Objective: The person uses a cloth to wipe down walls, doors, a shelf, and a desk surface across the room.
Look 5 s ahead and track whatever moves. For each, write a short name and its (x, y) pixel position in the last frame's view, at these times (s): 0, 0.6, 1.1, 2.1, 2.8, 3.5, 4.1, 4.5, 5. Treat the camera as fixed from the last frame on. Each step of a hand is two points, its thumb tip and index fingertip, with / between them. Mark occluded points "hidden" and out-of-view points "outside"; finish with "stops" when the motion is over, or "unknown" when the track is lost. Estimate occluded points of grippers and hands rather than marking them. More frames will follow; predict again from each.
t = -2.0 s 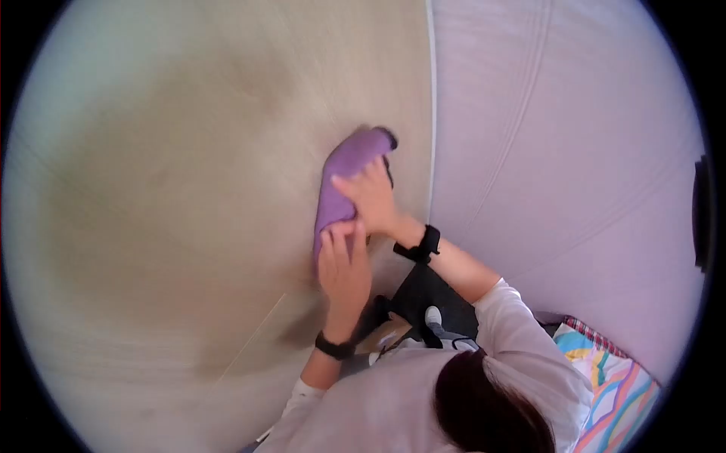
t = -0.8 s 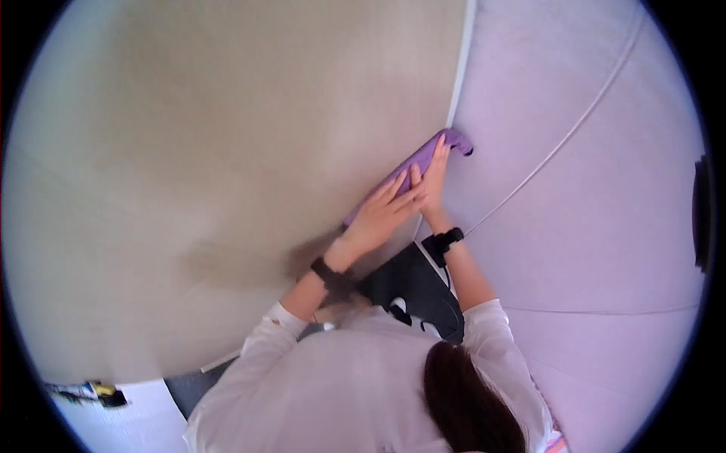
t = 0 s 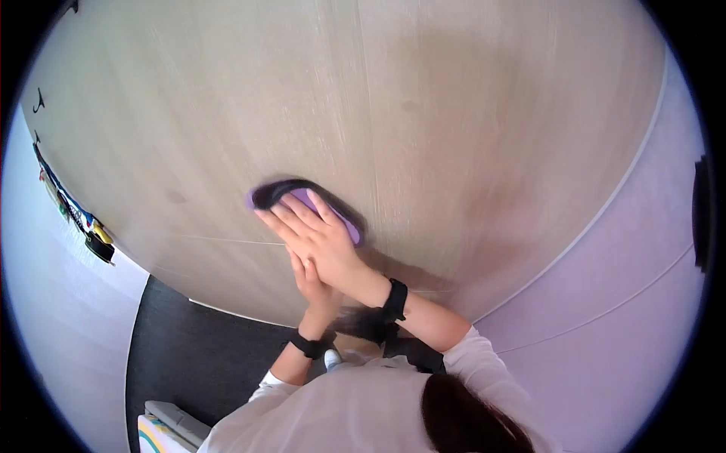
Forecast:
purple cleaning cloth: (304, 206) (367, 137) (368, 242) (353, 230) (300, 367) (390, 440) outside outside outside
left hand: (337, 261)/(308, 244) (367, 194)/(385, 177) (352, 283)/(370, 271) (349, 276)/(363, 246) (280, 367)/(286, 354) outside outside outside outside
right hand: (291, 241)/(266, 202) (340, 142)/(359, 108) (350, 241)/(364, 221) (345, 240)/(360, 211) (304, 394)/(305, 364) outside/(398, 434) outside outside outside

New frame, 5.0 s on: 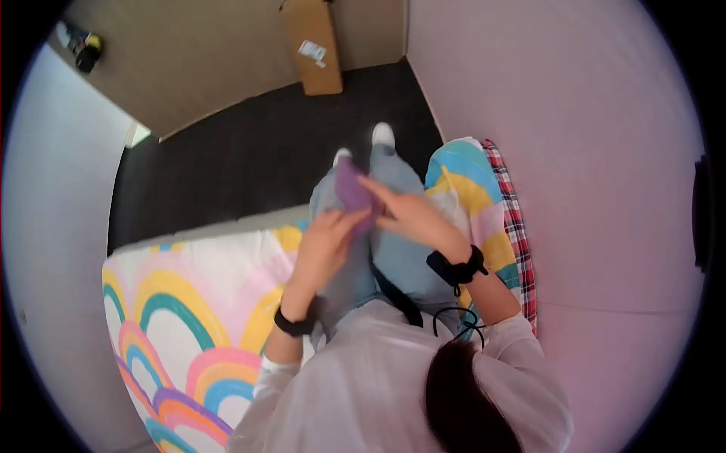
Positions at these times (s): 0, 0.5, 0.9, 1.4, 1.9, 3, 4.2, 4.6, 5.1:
purple cleaning cloth: (355, 197) (410, 166) (446, 151) (554, 171) (490, 97) (537, 122) (616, 198) (615, 193) (603, 212)
left hand: (345, 236)/(363, 212) (405, 193)/(432, 175) (445, 169)/(470, 153) (528, 198)/(549, 171) (404, 242)/(411, 217) (294, 161)/(304, 147) (590, 64)/(603, 65) (586, 202)/(595, 189) (582, 224)/(596, 189)
right hand: (379, 216)/(367, 179) (414, 185)/(410, 166) (450, 170)/(448, 157) (554, 180)/(569, 170) (495, 89)/(505, 69) (538, 137)/(557, 117) (629, 193)/(659, 197) (604, 194)/(618, 180) (586, 214)/(603, 206)

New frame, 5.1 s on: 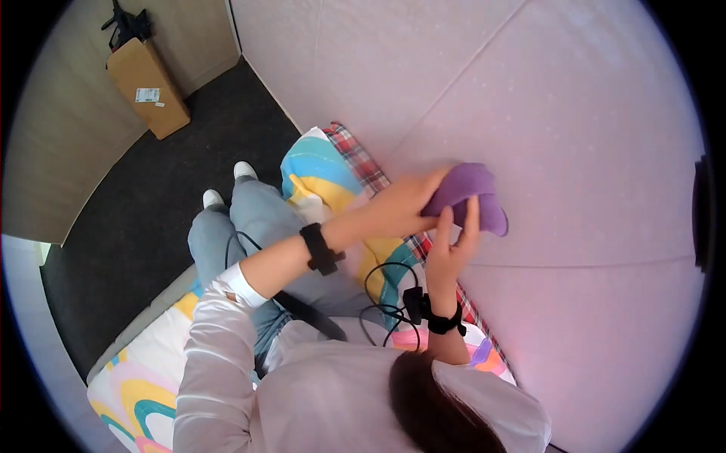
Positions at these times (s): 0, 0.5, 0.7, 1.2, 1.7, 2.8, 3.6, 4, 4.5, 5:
purple cleaning cloth: (466, 197) (418, 126) (398, 119) (465, 187) (440, 113) (405, 161) (348, 181) (288, 189) (179, 224) (126, 308)
left hand: (441, 218)/(452, 170) (416, 151)/(398, 135) (403, 154)/(391, 137) (449, 214)/(448, 188) (427, 131)/(442, 87) (398, 155)/(399, 146) (291, 227)/(294, 195) (189, 296)/(175, 283) (157, 332)/(156, 329) (165, 335)/(161, 333)
right hand: (443, 208)/(466, 189) (408, 117)/(424, 104) (412, 107)/(411, 103) (474, 187)/(484, 172) (438, 121)/(465, 103) (396, 174)/(421, 151) (352, 189)/(377, 149) (283, 207)/(306, 157) (189, 247)/(182, 206) (138, 320)/(129, 310)

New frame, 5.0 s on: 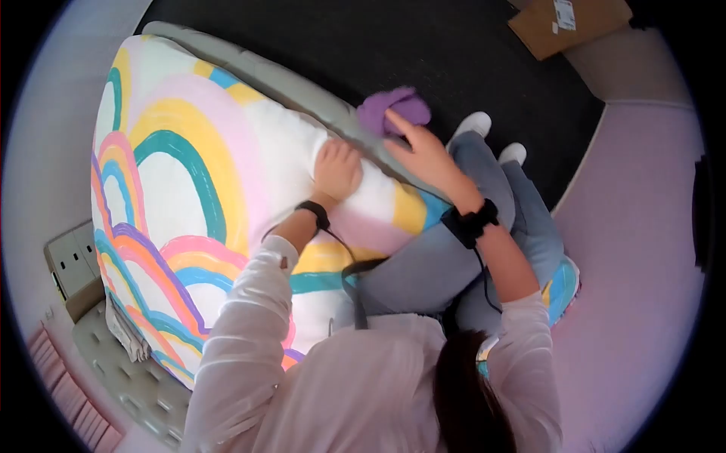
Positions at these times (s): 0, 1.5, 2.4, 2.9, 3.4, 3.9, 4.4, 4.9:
purple cleaning cloth: (392, 112) (350, 119) (332, 120) (363, 147) (378, 164) (469, 318) (527, 290) (418, 163)
left hand: (357, 166)/(355, 156) (351, 165)/(353, 153) (353, 164)/(351, 150) (354, 167)/(353, 153) (354, 166)/(352, 155) (426, 226)/(435, 198) (538, 275)/(542, 258) (414, 181)/(415, 164)
right hand: (390, 148)/(389, 118) (344, 136)/(333, 121) (339, 134)/(327, 124) (361, 156)/(359, 152) (390, 190)/(375, 168) (489, 309)/(516, 292) (552, 297)/(588, 279) (532, 278)/(532, 266)

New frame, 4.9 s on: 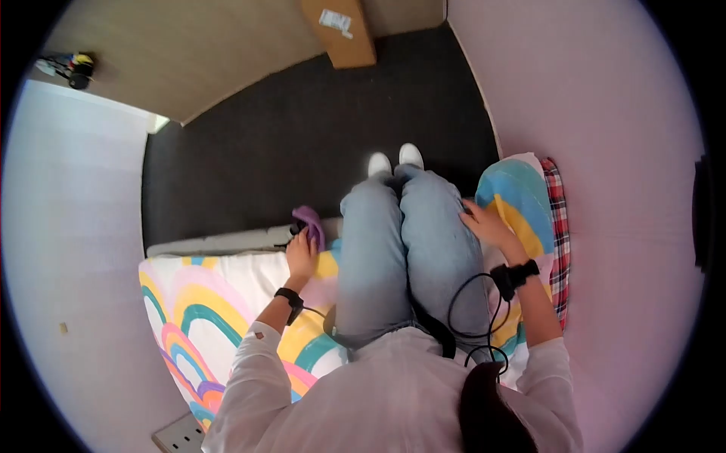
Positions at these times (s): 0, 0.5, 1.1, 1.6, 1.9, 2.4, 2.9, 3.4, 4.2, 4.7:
purple cleaning cloth: (306, 226) (320, 226) (320, 228) (259, 128) (230, 116) (286, 266) (188, 132) (199, 42) (143, 18) (109, 66)
left hand: (313, 238)/(307, 228) (319, 247)/(316, 235) (320, 249)/(320, 236) (260, 135)/(262, 139) (238, 136)/(239, 139) (285, 281)/(292, 290) (187, 136)/(189, 144) (192, 36)/(195, 43) (132, 19)/(135, 16) (112, 68)/(114, 72)
right hand: (463, 213)/(462, 204) (461, 220)/(461, 217) (444, 184)/(445, 186) (386, 74)/(387, 76) (221, 109)/(223, 110) (266, 19)/(271, 22) outside outside (154, 11)/(158, 8) (108, 59)/(108, 58)

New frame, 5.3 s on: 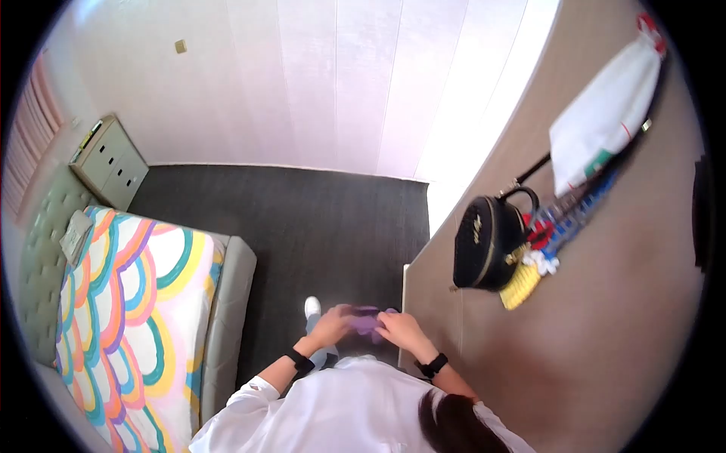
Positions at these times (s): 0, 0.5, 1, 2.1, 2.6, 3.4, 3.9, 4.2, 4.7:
purple cleaning cloth: (366, 323) (329, 253) (303, 216) (395, 66) (414, 56) (471, 108) (487, 136) (480, 122) (500, 121)
left hand: (349, 328)/(356, 319) (321, 247)/(325, 245) (298, 221)/(294, 222) (389, 64)/(389, 63) (418, 47)/(419, 43) (467, 101)/(465, 101) (489, 134)/(487, 134) (481, 117)/(480, 119) (467, 100)/(467, 102)
right hand: (377, 328)/(381, 321) (341, 260)/(349, 257) (313, 200)/(315, 198) (403, 79)/(407, 77) (414, 74)/(419, 74) (476, 115)/(479, 117) (489, 141)/(490, 144) (480, 125)/(482, 129) (512, 120)/(513, 126)

